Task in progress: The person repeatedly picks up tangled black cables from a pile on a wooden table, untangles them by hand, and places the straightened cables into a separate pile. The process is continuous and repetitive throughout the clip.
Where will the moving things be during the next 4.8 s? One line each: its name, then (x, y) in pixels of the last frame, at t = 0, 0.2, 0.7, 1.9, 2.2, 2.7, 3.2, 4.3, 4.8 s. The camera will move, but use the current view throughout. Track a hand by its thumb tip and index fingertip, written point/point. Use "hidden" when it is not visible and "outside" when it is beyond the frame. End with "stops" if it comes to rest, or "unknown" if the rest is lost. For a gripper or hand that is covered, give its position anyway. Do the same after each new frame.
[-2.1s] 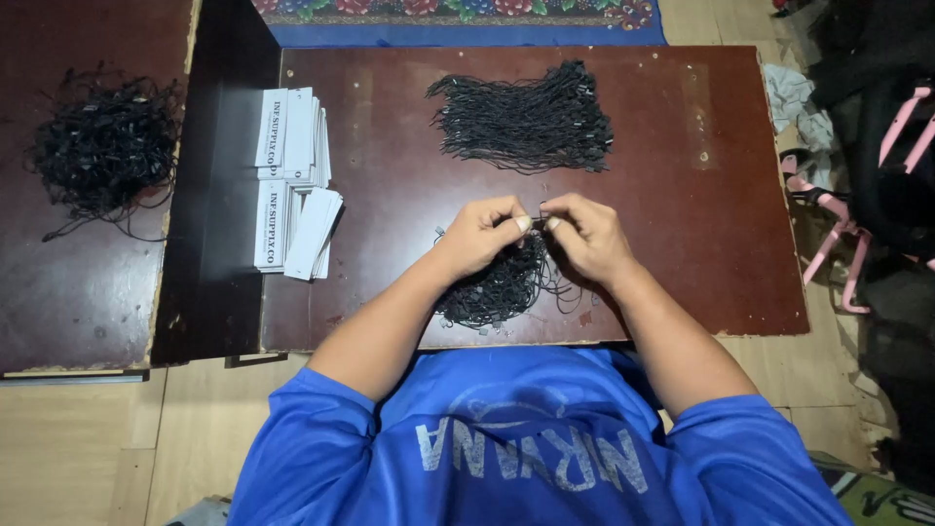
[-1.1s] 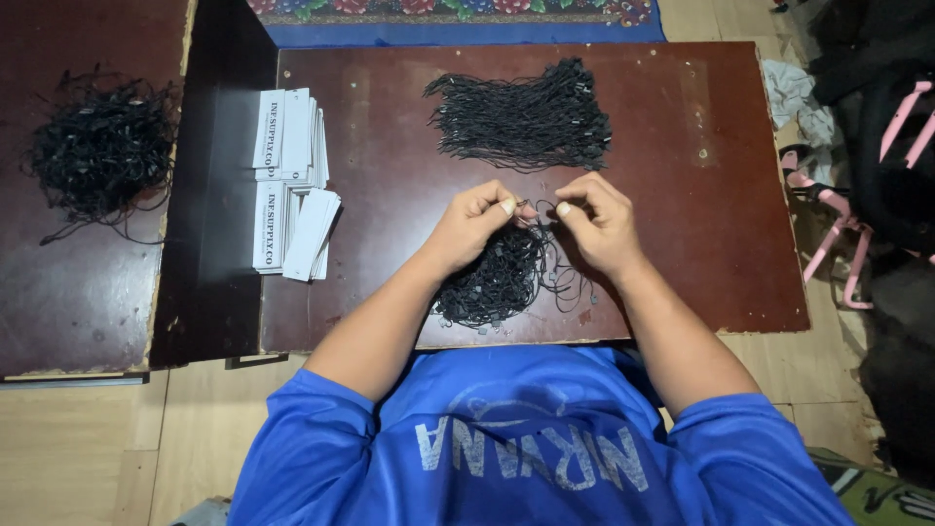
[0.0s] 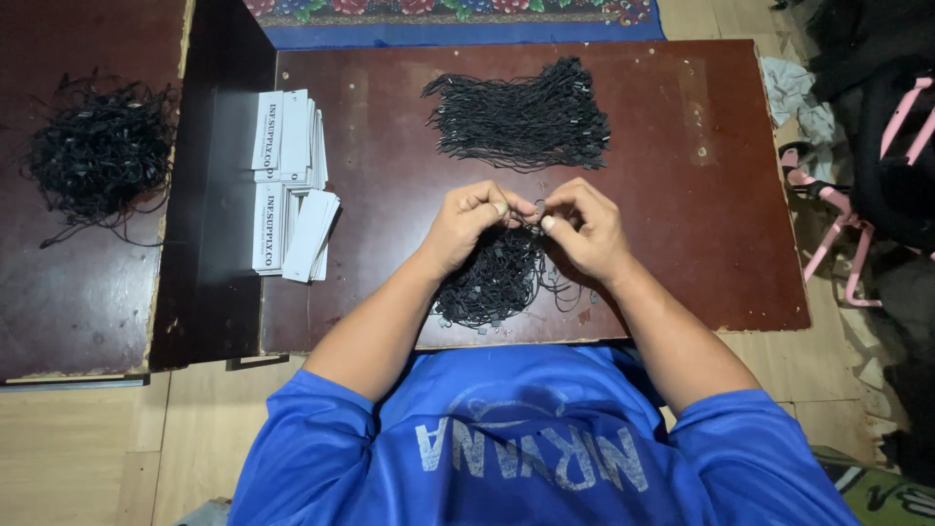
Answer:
thin black cord: (532, 215) (528, 211) (522, 207) (535, 214) (543, 209) (536, 195) (538, 211) stops
left hand: (506, 207)/(507, 220) (507, 193)/(514, 200) (508, 194)/(516, 199) (529, 232)/(530, 186) (538, 239)/(529, 240) (501, 191)/(511, 191) (510, 197)/(507, 166) (530, 226)/(525, 229) (522, 219)/(527, 219)
right hand: (546, 219)/(547, 207) (540, 224)/(539, 217) (524, 235)/(520, 226) (539, 219)/(537, 215) (556, 204)/(552, 196) (567, 194)/(560, 189) (545, 210)/(541, 210) (544, 207)/(545, 207) (553, 202)/(550, 201)

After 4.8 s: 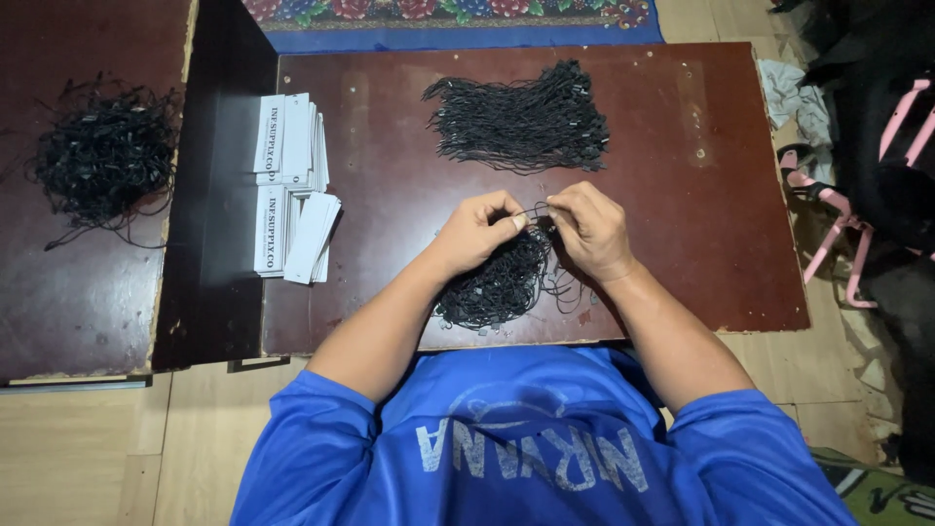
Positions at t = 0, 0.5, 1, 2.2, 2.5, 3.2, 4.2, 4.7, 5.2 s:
thin black cord: (536, 209) (530, 194) (551, 205) (532, 225) (544, 207) (543, 217) (520, 181) stops
left hand: (521, 221)/(526, 221) (503, 194)/(504, 195) (495, 187)/(482, 173) (539, 242)/(530, 237) (521, 216)/(525, 222) (535, 250)/(539, 244) (457, 184)/(447, 182) (456, 188)/(446, 188) (433, 181)/(432, 177)
right hand: (552, 204)/(549, 203) (560, 198)/(559, 194) (564, 197)/(560, 195) (539, 219)/(536, 222) (566, 196)/(562, 194) (556, 202)/(554, 200) (588, 182)/(588, 177) (591, 186)/(591, 182) (610, 185)/(601, 187)

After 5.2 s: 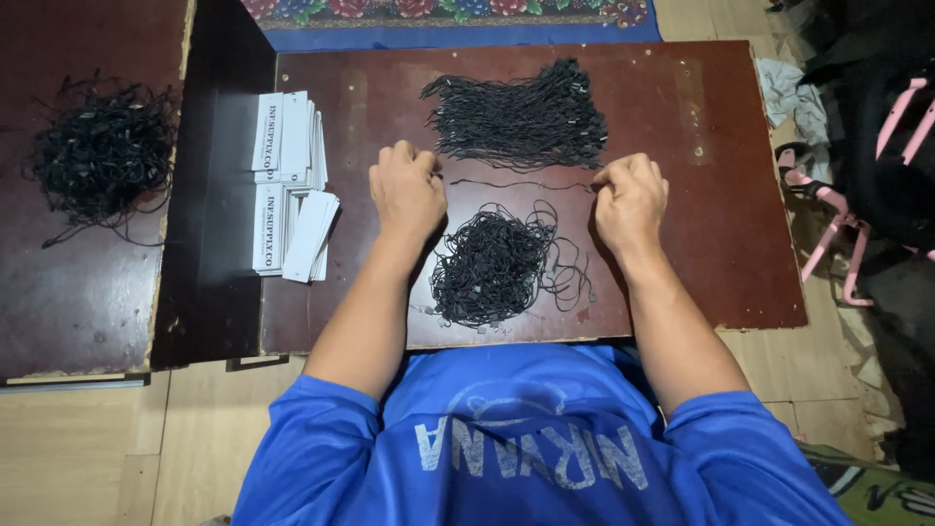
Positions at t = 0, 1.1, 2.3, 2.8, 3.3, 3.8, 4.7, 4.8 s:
thin black cord: (520, 184) (525, 183) (520, 165) (522, 165) hidden hidden hidden hidden
left hand: (432, 181)/(432, 177) (455, 199)/(458, 186) (454, 193)/(450, 163) (483, 197)/(488, 175) (532, 398)/(544, 367) (506, 378)/(511, 384) (483, 172)/(471, 170) (503, 178)/(502, 169)
right hand: (609, 184)/(600, 186) (599, 193)/(592, 194) (594, 192)/(589, 178) (574, 193)/(575, 183) (584, 170)/(595, 149) (622, 141)/(625, 121) (542, 194)/(544, 188) (525, 207)/(528, 195)

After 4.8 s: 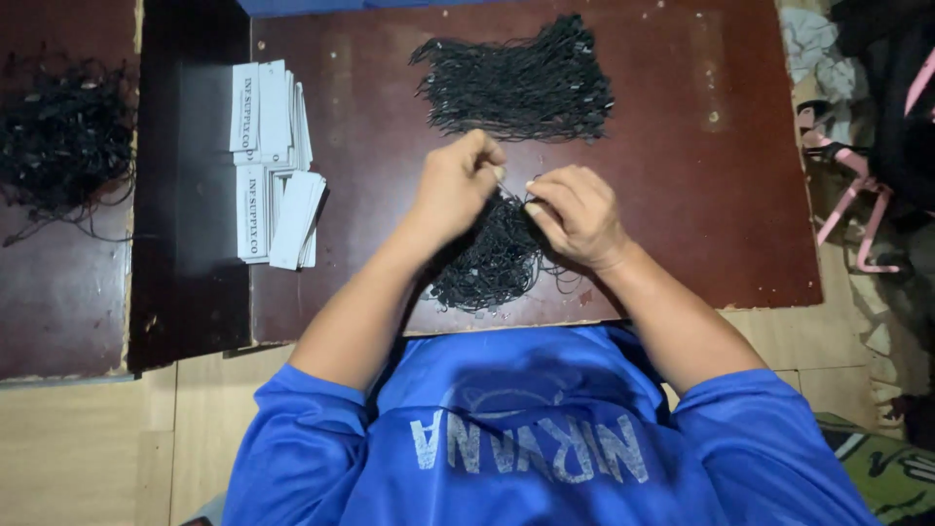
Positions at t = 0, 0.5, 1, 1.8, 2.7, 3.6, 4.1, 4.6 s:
thin black cord: (513, 194) (526, 197) (532, 175) (542, 201) (515, 175) (520, 174) (521, 174) (515, 167)
left hand: (501, 170)/(499, 162) (527, 210)/(528, 177) (484, 188)/(486, 191) (507, 198)/(510, 207) (448, 177)/(435, 177) (453, 176)/(454, 181) (460, 172)/(463, 170) (452, 182)/(447, 159)
right hand: (525, 203)/(527, 190) (524, 206)/(528, 202) (597, 162)/(594, 169) (574, 177)/(561, 172) (588, 170)/(585, 164) (600, 173)/(586, 166) (599, 177)/(587, 180) (595, 176)/(584, 167)

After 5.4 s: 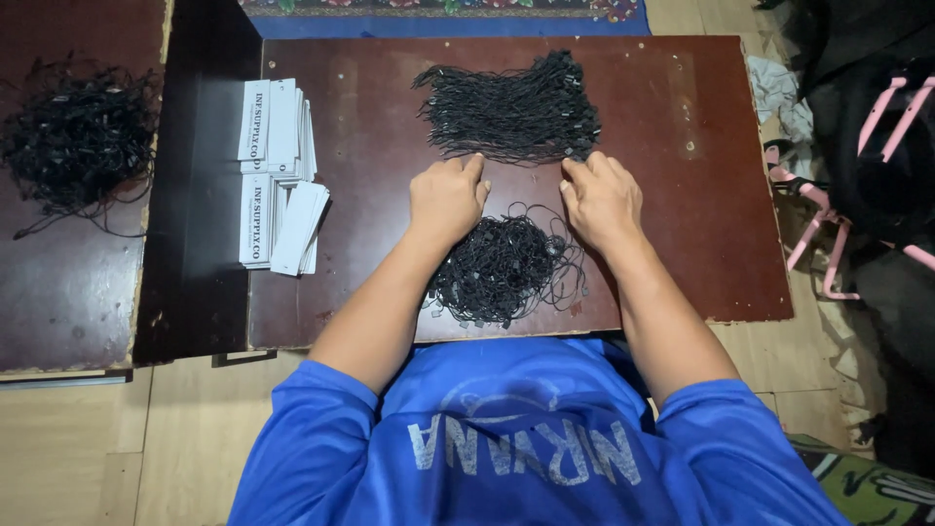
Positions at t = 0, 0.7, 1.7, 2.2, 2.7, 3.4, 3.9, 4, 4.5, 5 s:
thin black cord: hidden hidden (520, 212) (535, 198) (508, 198) (531, 192) (530, 185) (532, 187) (529, 178) (515, 191)
left hand: (484, 186)/(479, 162) (489, 184)/(489, 174) (517, 219)/(518, 195) (518, 218)/(518, 221) (485, 188)/(489, 192) (506, 196)/(505, 199) (497, 203)/(496, 201) (500, 210)/(499, 206) (480, 186)/(483, 184) (462, 182)/(452, 181)
right hand: (564, 183)/(566, 168) (568, 185)/(556, 175) (522, 221)/(518, 213) (559, 184)/(559, 187) (532, 210)/(534, 215) (559, 190)/(554, 196) (575, 177)/(571, 185) (578, 175)/(573, 184) (585, 172)/(580, 180) (571, 179)/(571, 182)

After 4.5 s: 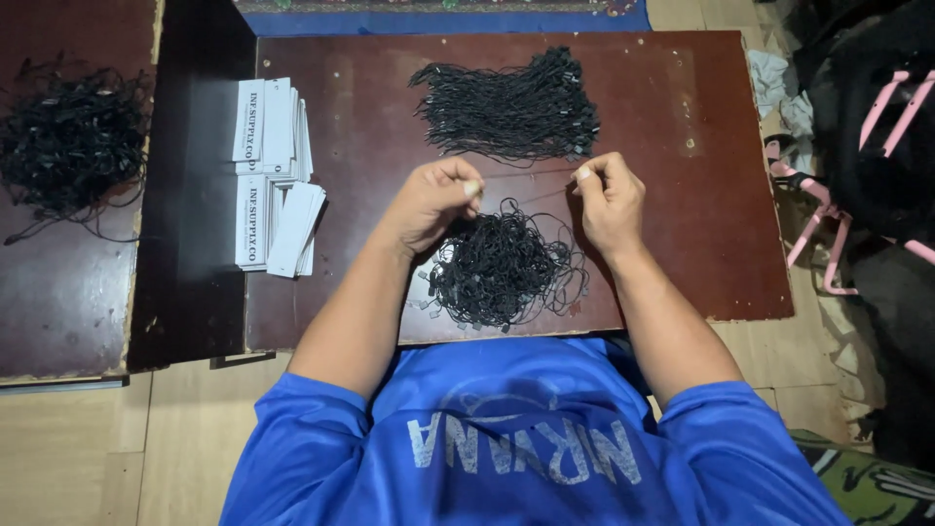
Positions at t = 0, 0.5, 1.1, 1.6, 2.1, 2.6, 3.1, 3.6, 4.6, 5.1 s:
thin black cord: (527, 175) (514, 188) (520, 184) (515, 172) (517, 179) (513, 184) (515, 183) (513, 172) (517, 160) (517, 154)
left hand: (479, 183)/(482, 181) (460, 180)/(450, 178) (491, 185)/(482, 185) (479, 181)/(469, 178) (450, 177)/(439, 175) (437, 175)/(434, 172) (442, 185)/(443, 185) (440, 177)/(440, 178) (515, 211)/(512, 181) (515, 205)/(515, 180)
right hand: (585, 169)/(579, 177) (571, 175)/(571, 179) (558, 186)/(564, 191) (542, 192)/(552, 199) (588, 171)/(592, 173) (585, 174)/(587, 174) (599, 180)/(586, 180) (591, 178)/(582, 171) (547, 195)/(535, 178) (534, 198)/(521, 173)

